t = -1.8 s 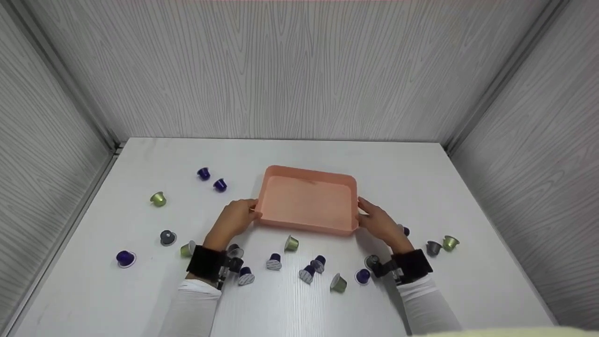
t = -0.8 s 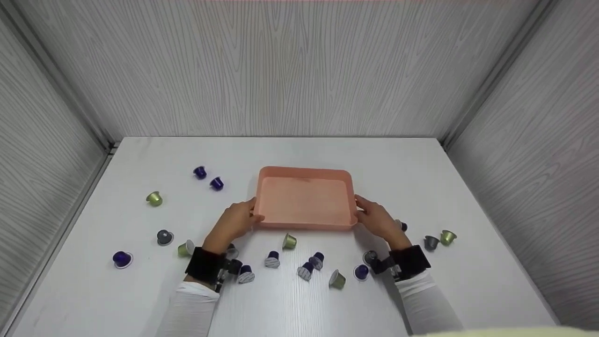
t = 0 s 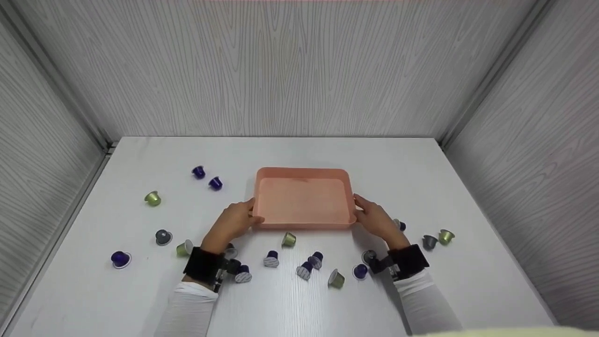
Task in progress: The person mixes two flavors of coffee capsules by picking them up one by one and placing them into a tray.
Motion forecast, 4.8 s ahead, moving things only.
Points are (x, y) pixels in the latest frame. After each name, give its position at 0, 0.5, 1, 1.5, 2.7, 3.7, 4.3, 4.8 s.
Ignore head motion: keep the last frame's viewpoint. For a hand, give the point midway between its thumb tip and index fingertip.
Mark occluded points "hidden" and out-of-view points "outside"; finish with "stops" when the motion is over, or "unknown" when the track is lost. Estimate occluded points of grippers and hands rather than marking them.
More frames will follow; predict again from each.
purple coffee capsule: (315, 259) (315, 259) (315, 259) (315, 259) (317, 259) (321, 232) (317, 205) (313, 192)
right hand: (349, 198) (349, 197) (339, 197) (315, 227) (310, 257) (313, 229) (310, 200) (308, 188)

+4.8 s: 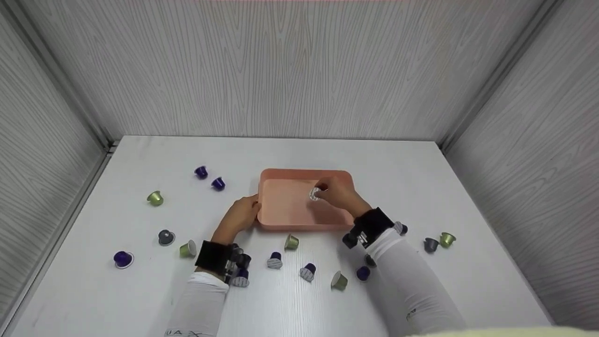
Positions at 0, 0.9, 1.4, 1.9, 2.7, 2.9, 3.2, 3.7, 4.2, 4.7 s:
purple coffee capsule: (316, 194) (321, 188) (322, 182) stops
right hand: (311, 190) (317, 184) (311, 185) (295, 203) (286, 238) (286, 239) (286, 240) (286, 242) (290, 244) (293, 246)

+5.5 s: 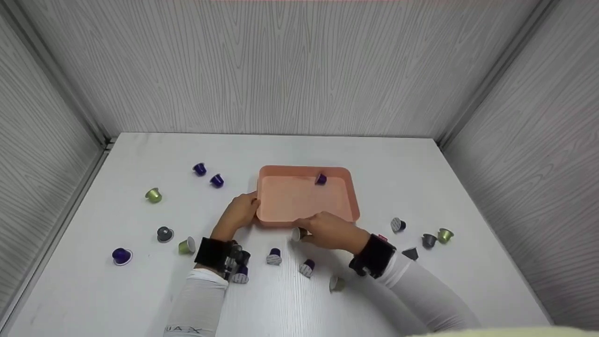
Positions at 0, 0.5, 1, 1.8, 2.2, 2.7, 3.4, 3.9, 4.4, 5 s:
green coffee capsule: (299, 234) (301, 217) (306, 193) (309, 177) (307, 183) (310, 185) stops
right hand: (293, 231) (296, 212) (301, 190) (304, 175) (303, 180) (304, 180) (318, 176) (329, 188) (324, 214) (322, 250)

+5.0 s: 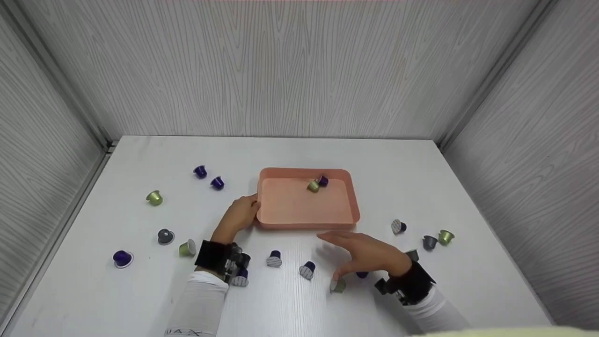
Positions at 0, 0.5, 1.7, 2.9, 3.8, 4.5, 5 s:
green coffee capsule: (338, 285) (338, 285) (335, 270) (335, 252) (335, 218) (335, 192) (336, 187)
right hand: (322, 252) (325, 269) (331, 266) (330, 251) (330, 216) (327, 192) (328, 183)

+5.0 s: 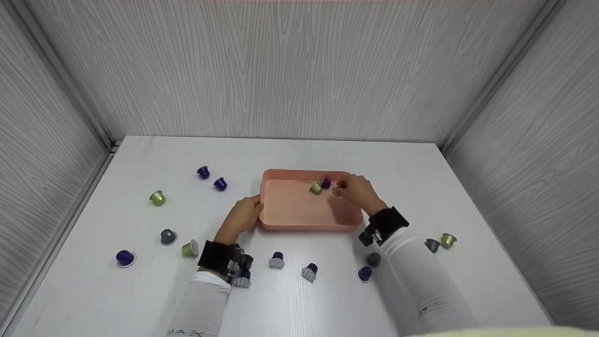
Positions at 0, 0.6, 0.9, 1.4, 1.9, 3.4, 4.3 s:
right hand: (331, 185) (333, 184) (331, 181) (330, 182) (320, 197) (301, 269) (306, 272)

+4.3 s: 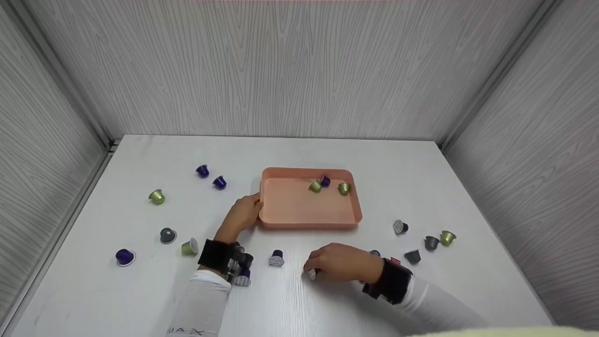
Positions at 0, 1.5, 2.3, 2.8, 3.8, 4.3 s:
purple coffee capsule: (313, 273) (316, 222) (321, 193) (326, 187) (330, 190) (330, 190)
right hand: (306, 270) (310, 218) (314, 193) (319, 184) (323, 182) (330, 177)

